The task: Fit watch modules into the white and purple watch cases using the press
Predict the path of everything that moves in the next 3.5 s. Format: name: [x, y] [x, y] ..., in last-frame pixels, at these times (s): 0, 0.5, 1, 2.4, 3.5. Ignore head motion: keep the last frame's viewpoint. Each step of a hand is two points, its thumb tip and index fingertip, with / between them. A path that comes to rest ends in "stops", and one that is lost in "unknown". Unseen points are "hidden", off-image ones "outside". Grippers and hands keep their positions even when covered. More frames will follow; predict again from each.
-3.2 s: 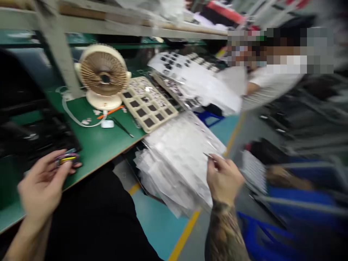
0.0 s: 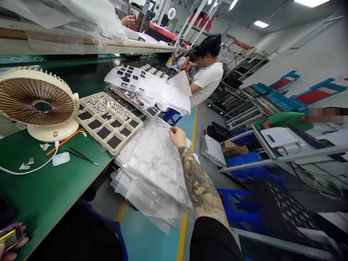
right hand: [166, 130]/[169, 130] [166, 120]/[169, 120] unknown

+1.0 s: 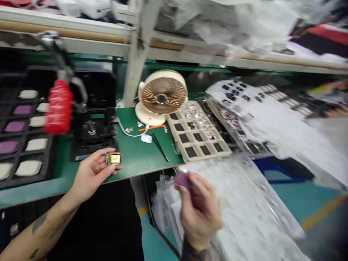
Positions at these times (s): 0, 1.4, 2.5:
purple watch case with module: [114, 159] [84, 162] [85, 153]
purple watch back cover: hidden [84, 159] [85, 152]
red-handled press lever: [59, 108] [120, 106] outside
left hand: [115, 163]/[114, 151] [89, 165]/[86, 152] [81, 155]/[85, 145]

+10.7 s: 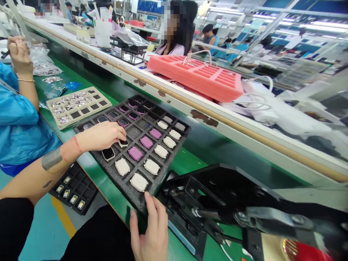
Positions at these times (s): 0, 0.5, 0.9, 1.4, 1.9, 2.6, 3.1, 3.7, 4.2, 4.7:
white watch case with module: [123, 141] [151, 191] [183, 248] [175, 233] [174, 231] [173, 232] [172, 228] [183, 241] outside hidden
right hand: [135, 208]/[145, 191] outside outside outside outside outside/[190, 260] outside unknown

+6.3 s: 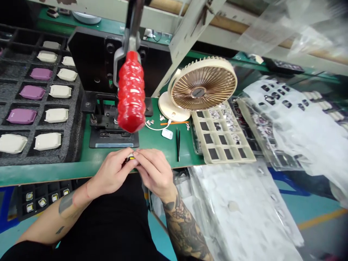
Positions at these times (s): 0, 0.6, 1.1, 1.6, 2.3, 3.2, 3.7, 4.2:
white watch back cover: [233, 207] [239, 210] [242, 212] [157, 162] [85, 150] [94, 137] [95, 144] [82, 172]
white watch case with module: [131, 157] [137, 162] [136, 153] [124, 168] [109, 159] [116, 147] [114, 147] [114, 166]
left hand: [139, 158]/[135, 164] [140, 168]/[139, 160] [139, 154]/[137, 143] [125, 168]/[134, 161] [114, 151]/[119, 154] [113, 149]/[116, 139] [115, 151]/[116, 136] [117, 173]/[114, 158]
right hand: [138, 164]/[132, 154] [232, 206]/[233, 196] [232, 208]/[233, 204] [168, 161]/[167, 157] [117, 158]/[100, 151] [120, 149]/[119, 139] [132, 135]/[135, 108] unknown

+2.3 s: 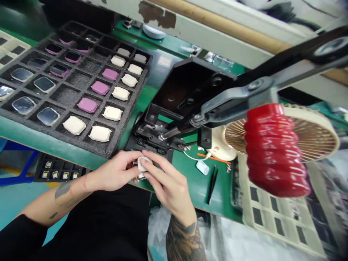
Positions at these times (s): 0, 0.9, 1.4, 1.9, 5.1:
white watch back cover: [144, 164] [163, 157] [159, 163] [139, 187] hidden
black tweezers: [212, 184] [212, 184] hidden hidden [223, 194]
white watch case with module: [141, 171] [153, 162] [149, 160] [145, 180] hidden
white watch case with module: [48, 116] [48, 116] [48, 116] [48, 116] [145, 172]
left hand: [150, 166]/[150, 169] [149, 163]/[155, 154] [150, 166]/[154, 150] [147, 189]/[147, 172] [140, 174]/[148, 162]
right hand: [147, 173]/[138, 160] [155, 165]/[158, 155] [207, 174]/[205, 139] unknown

